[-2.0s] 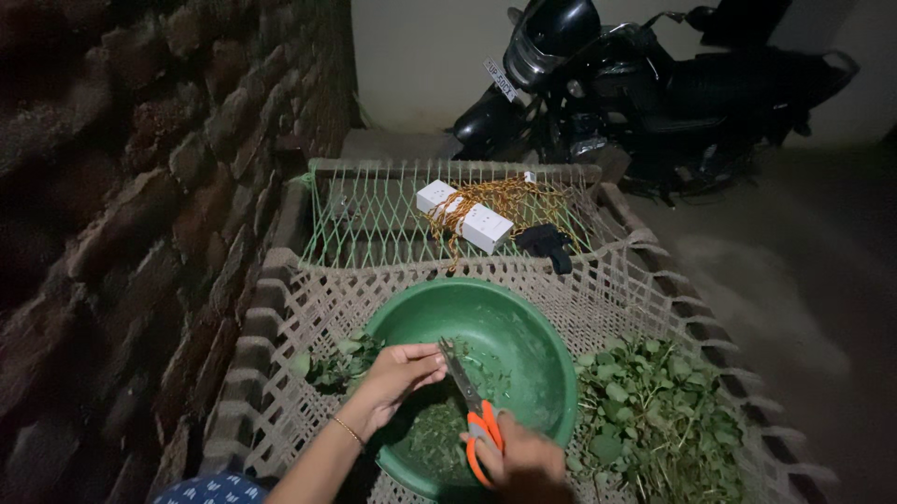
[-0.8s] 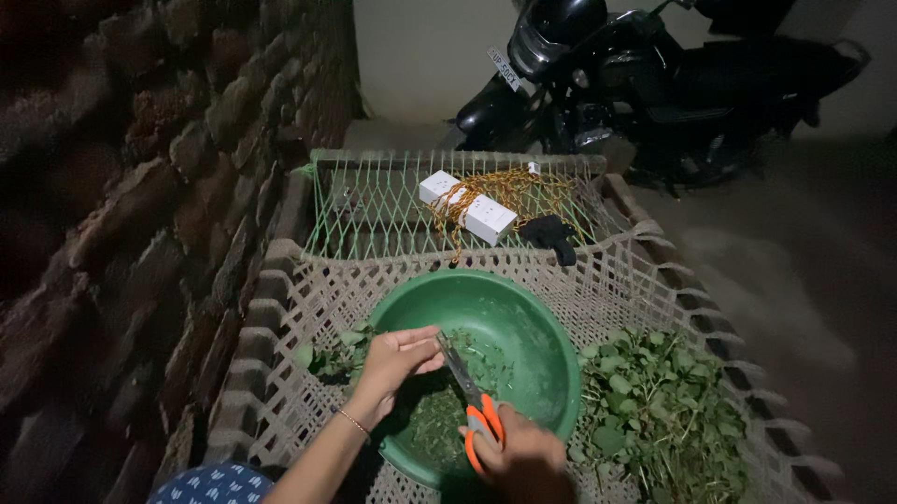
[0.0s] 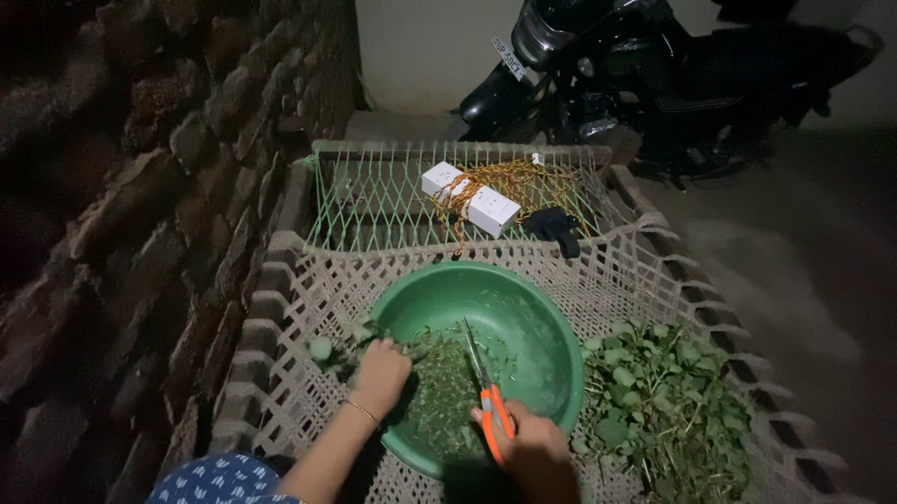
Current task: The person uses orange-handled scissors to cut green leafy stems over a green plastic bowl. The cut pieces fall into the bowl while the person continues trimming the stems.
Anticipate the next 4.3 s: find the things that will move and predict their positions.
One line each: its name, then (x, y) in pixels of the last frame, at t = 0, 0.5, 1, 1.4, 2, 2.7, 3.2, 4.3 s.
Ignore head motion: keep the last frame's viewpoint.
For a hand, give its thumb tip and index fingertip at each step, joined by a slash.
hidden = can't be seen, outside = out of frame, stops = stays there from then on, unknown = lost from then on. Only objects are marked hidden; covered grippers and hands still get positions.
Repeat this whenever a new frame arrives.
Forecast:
orange-handled scissors: (489, 393) (517, 388) (504, 398) (501, 396) (496, 396) (492, 401) stops
bunch of green leafy stems: (390, 343) (427, 343) (451, 346) (453, 361) stops
left hand: (398, 370)/(396, 372) (420, 340)/(419, 325) (433, 353)/(456, 335) (455, 339)/(470, 349) (467, 362)/(468, 355) stops
right hand: (480, 413)/(494, 405) (493, 413)/(501, 414) (488, 410)/(491, 421) (480, 419)/(490, 407) (485, 404)/(485, 426) (485, 417)/(476, 432) (483, 429)/(481, 408) (477, 423)/(469, 426)

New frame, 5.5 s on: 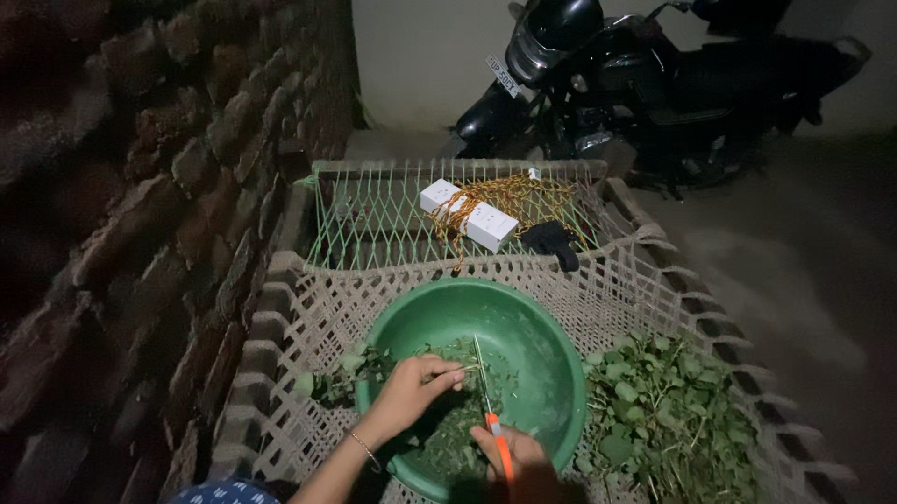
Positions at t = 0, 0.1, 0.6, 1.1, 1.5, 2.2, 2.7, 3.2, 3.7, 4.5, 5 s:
bunch of green leafy stems: (454, 378) (453, 377) (453, 380) (453, 385) (449, 387) (446, 393) stops
right hand: (482, 437)/(479, 437) (482, 450)/(470, 436) (489, 454)/(480, 429) (475, 449)/(467, 433) (468, 449)/(479, 433) (470, 445)/(486, 423) (474, 449)/(473, 438) (461, 453)/(473, 431) (469, 447)/(478, 430) (465, 443)/(489, 417) (472, 450)/(476, 434)

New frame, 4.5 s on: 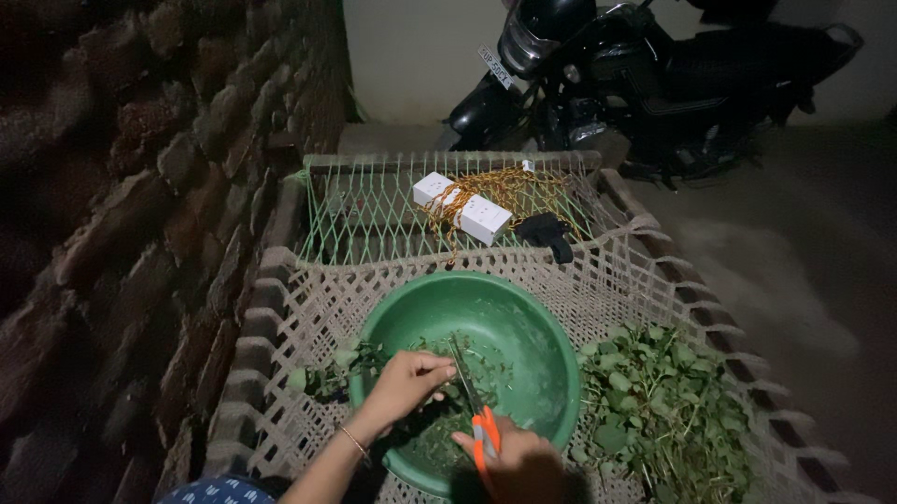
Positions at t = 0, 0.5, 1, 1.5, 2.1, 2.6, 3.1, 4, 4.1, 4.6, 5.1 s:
bunch of green leafy stems: (439, 389) (435, 389) (433, 401) (436, 383) (440, 385) (452, 375) (456, 375) (449, 376) (452, 375) (443, 388) (435, 386)
left hand: (450, 374)/(454, 367) (446, 368)/(454, 366) (450, 380)/(456, 388) (447, 372)/(447, 369) (446, 369)/(454, 375) (448, 369)/(448, 362) (456, 377)/(453, 377) (454, 376)/(456, 366) (453, 373)/(452, 367) (454, 373)/(453, 392) (443, 362)/(463, 358)
right hand: (460, 440)/(484, 414) (468, 447)/(471, 431) (463, 437)/(496, 412) (464, 442)/(485, 425) (460, 443)/(486, 418) (472, 433)/(491, 416) (464, 443)/(484, 424) (466, 438)/(484, 416) (468, 446)/(472, 434) (464, 440)/(493, 416) (462, 441)/(488, 406)

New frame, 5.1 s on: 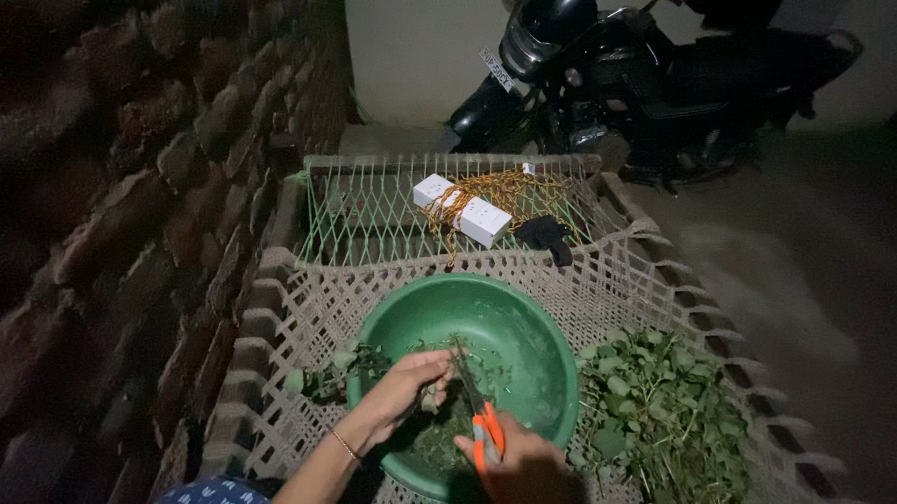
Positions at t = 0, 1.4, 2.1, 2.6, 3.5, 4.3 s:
bunch of green leafy stems: (435, 388) (436, 384) (434, 378) (433, 374) (428, 358) (432, 354)
left hand: (443, 363)/(463, 360) (450, 371)/(453, 370) (442, 363)/(444, 355) (437, 359)/(440, 349) stops
right hand: (461, 443)/(488, 408) (462, 435)/(476, 432) (464, 433)/(480, 446) (459, 439)/(471, 424) (461, 436)/(478, 450) (461, 437)/(476, 438)

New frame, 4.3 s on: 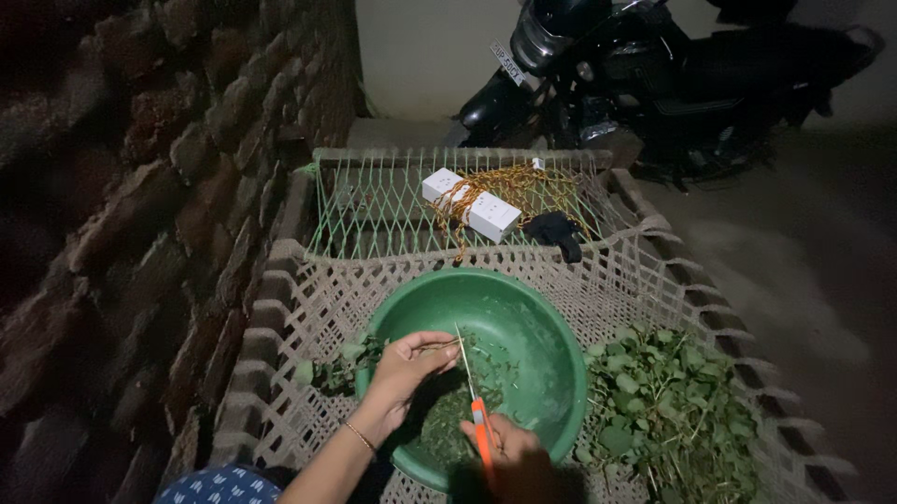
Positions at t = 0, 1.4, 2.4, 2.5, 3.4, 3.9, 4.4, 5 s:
left hand: (451, 351)/(452, 341) (443, 347)/(443, 340) (440, 346)/(444, 339) (440, 346)/(443, 338) (438, 346)/(439, 338) (437, 344)/(442, 336) (436, 343)/(438, 335) (434, 340)/(434, 331)

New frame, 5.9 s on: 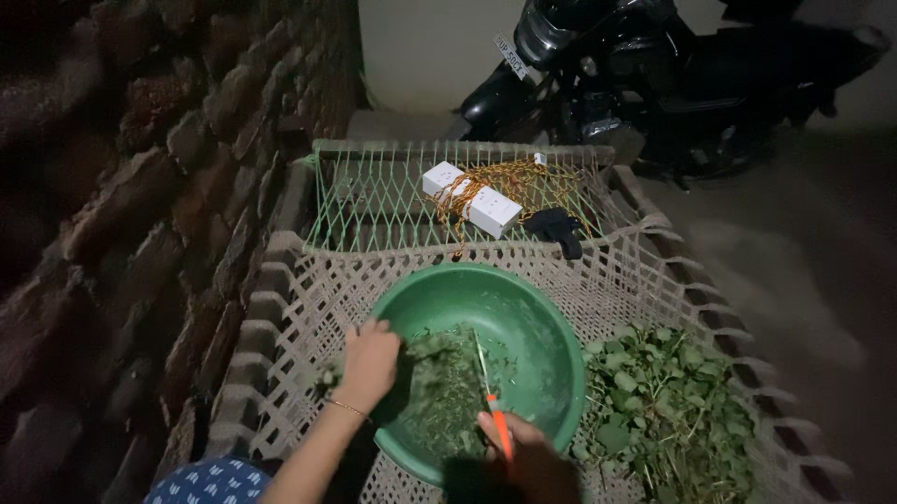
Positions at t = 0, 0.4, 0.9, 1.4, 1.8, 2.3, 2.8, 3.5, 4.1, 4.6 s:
bunch of green leafy stems: (345, 367) (409, 366) (416, 377) (415, 380) (414, 374) (417, 377) (420, 385) (422, 387) (422, 390) (423, 394)
left hand: (385, 356)/(390, 348) (430, 368)/(437, 358) (464, 381)/(470, 353) (461, 363)/(451, 379) (450, 360)/(442, 377) (448, 354)/(462, 364) (455, 366)/(451, 385) stops
right hand: (482, 441)/(480, 418) (473, 426)/(490, 413) (478, 426)/(491, 434) (487, 423)/(489, 429) (488, 418)/(486, 433) (476, 422)/(489, 415) (481, 432)/(479, 424) (472, 432)/(485, 438) (479, 440)/(471, 429) (477, 447)/(468, 432)

